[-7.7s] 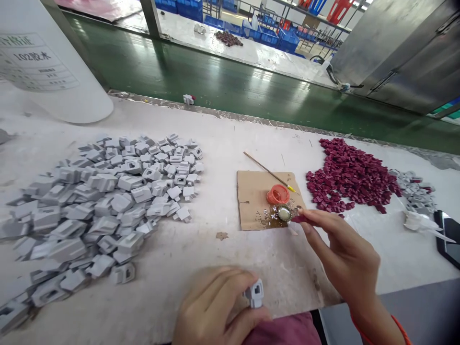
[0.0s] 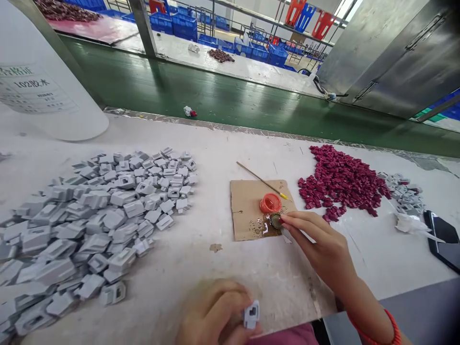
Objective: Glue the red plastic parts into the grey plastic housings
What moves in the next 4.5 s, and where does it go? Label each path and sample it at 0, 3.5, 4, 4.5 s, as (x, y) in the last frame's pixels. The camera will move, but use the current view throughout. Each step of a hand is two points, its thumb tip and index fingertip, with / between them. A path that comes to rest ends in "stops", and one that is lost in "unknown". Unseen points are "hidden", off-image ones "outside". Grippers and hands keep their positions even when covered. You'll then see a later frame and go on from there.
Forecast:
grey plastic housing: (252, 314) (200, 95) stops
red plastic part: (281, 221) (205, 99) stops
red plastic part: hidden (320, 268) (292, 225) (286, 225)
left hand: (245, 312)/(250, 305) outside/(256, 311) unknown
right hand: (291, 224)/(281, 220) (319, 273)/(315, 255) (303, 234)/(294, 224) (295, 235)/(289, 226)

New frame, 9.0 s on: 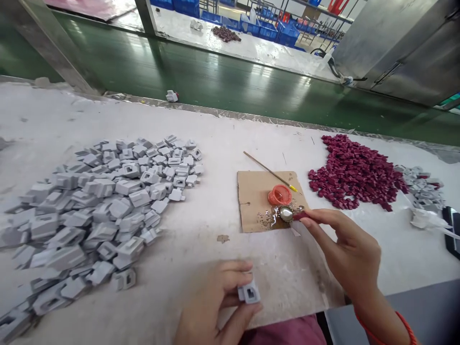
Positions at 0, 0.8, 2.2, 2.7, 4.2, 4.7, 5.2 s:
grey plastic housing: (249, 292) (246, 285) (240, 105) (233, 93) stops
red plastic part: (299, 216) (258, 284) hidden (237, 95) stops
red plastic part: hidden hidden hidden hidden (337, 255) (307, 216) (288, 212)
left hand: (250, 298)/(250, 282) (247, 285)/(252, 282) (250, 102)/(246, 96) (203, 168)/(204, 171) unknown
right hand: (307, 221)/(307, 214) (268, 294)/(263, 294) unknown

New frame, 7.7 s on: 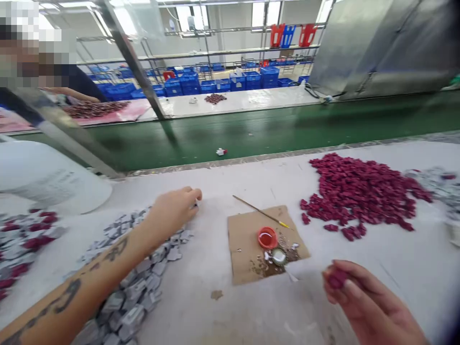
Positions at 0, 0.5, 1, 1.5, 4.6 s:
grey plastic housing: (195, 203) (204, 319) outside outside (192, 167)
red plastic part: (336, 278) (337, 320) (310, 293) (276, 263) (197, 167)
left hand: (196, 206)/(199, 206) (209, 293)/(226, 292) outside outside/(245, 342) outside/(239, 337)
right hand: (345, 293)/(336, 278) (346, 316)/(325, 301) (333, 299)/(322, 283) (290, 269)/(278, 261) (293, 278)/(286, 267)

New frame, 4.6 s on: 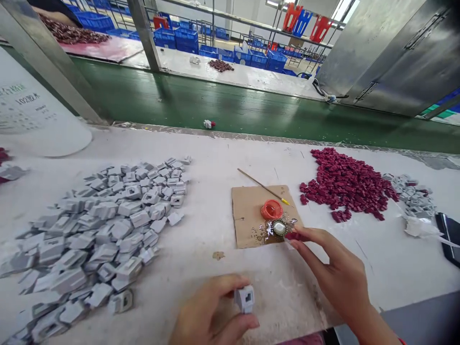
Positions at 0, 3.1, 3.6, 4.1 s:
grey plastic housing: (245, 298) (224, 121) stops
red plastic part: (293, 236) (229, 122) stops
grey plastic housing: hidden hidden (240, 318) (252, 314)
red plastic part: hidden (316, 266) (305, 247) (286, 229)
right hand: (297, 243)/(294, 233) (322, 271)/(317, 253) (313, 252)/(311, 243) (296, 235)/(286, 228)

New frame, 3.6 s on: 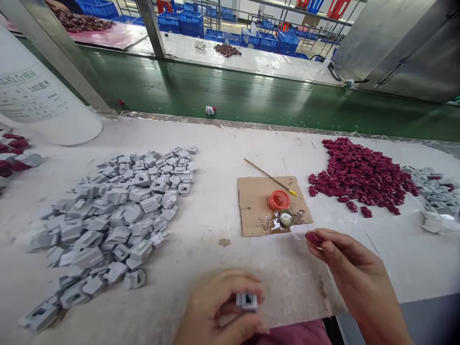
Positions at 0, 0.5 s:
grey plastic housing: (247, 301) (258, 298)
red plastic part: (313, 238) (294, 220)
left hand: (260, 308)/(262, 278) (262, 309)/(257, 291)
right hand: (322, 243)/(320, 235) (304, 226)/(294, 219)

